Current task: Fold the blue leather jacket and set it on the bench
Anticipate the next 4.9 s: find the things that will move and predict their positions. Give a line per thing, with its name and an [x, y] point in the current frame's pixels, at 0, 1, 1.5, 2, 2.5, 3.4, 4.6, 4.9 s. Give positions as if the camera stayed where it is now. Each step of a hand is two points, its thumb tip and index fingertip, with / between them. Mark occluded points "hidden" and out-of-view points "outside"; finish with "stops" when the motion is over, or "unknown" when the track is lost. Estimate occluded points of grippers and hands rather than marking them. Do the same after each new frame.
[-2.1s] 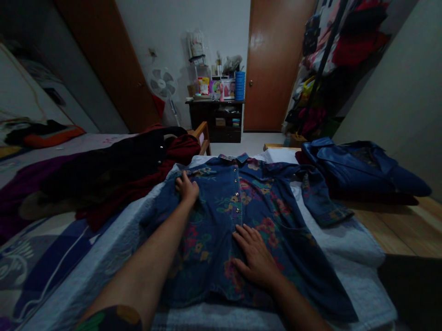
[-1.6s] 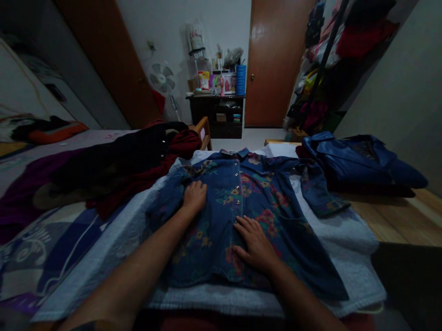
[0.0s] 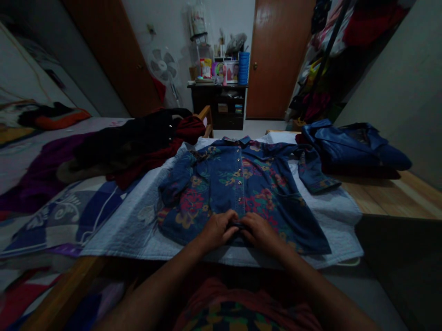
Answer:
left hand: [236, 230]/[239, 222] [153, 220]/[163, 206] [155, 229]/[169, 209] [242, 243]/[245, 234] [232, 235]/[238, 234] [235, 243]/[241, 240] [238, 204]/[240, 193] [236, 210]/[237, 193]
right hand: [243, 232]/[238, 225] [247, 232]/[241, 230] [243, 239]/[241, 235] [310, 208]/[308, 210] [315, 210]/[310, 211] [315, 216]/[308, 215] [250, 201]/[245, 191] [248, 189]/[252, 181]

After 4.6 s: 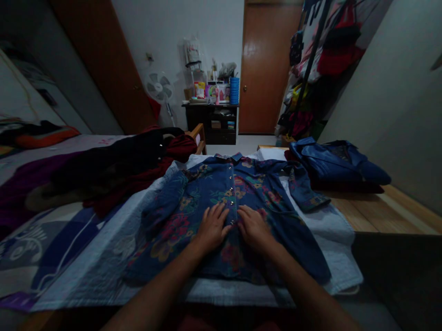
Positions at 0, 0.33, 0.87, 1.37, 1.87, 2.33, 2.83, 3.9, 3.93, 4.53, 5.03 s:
left hand: [229, 227]/[231, 214] [228, 233]/[228, 214] [229, 223]/[229, 216] [219, 180]/[215, 175] [213, 175]/[211, 172] [204, 161]/[202, 162] [203, 157]/[202, 157] [210, 157]/[211, 155] [210, 156]/[211, 154] [217, 158]/[217, 158] [212, 164]/[211, 163]
right hand: [241, 223]/[236, 212] [239, 208]/[244, 199] [241, 185]/[246, 182] [245, 175]/[249, 172] [254, 159]/[255, 160] [259, 154]/[259, 155] [239, 163]/[241, 160] [248, 163]/[248, 162] [248, 163]/[248, 161] [246, 159]/[246, 159] [248, 164]/[247, 165]

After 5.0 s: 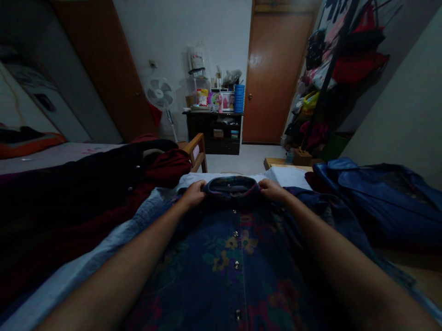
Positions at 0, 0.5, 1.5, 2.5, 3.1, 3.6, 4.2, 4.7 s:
blue floral denim shirt: [236, 257] [237, 270] [241, 293] [236, 316] [239, 321] [238, 305] [237, 310] [214, 294]
left hand: [210, 193]/[208, 192] [201, 212]/[206, 214] [195, 293]/[206, 294] [225, 314]/[238, 311] [252, 276]/[262, 267] [209, 225]/[206, 227] [213, 237]/[212, 236] [190, 202]/[192, 200]
right hand: [260, 193]/[258, 195] [271, 200]/[266, 199] [284, 237]/[280, 227] [267, 260]/[261, 258] [288, 301]/[278, 293] [307, 302]/[299, 261] [283, 292]/[277, 266] [239, 266]/[232, 231]

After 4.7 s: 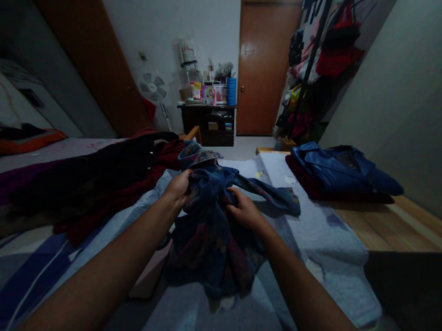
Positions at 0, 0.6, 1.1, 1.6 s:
blue floral denim shirt: [215, 221] [218, 212] [226, 202] [232, 210]
left hand: [197, 170]/[198, 168] [213, 188]/[214, 187] [149, 170]/[149, 169] [187, 181]/[189, 172]
right hand: [230, 207]/[226, 189] [218, 214]/[220, 203] [254, 209]/[249, 202] unknown

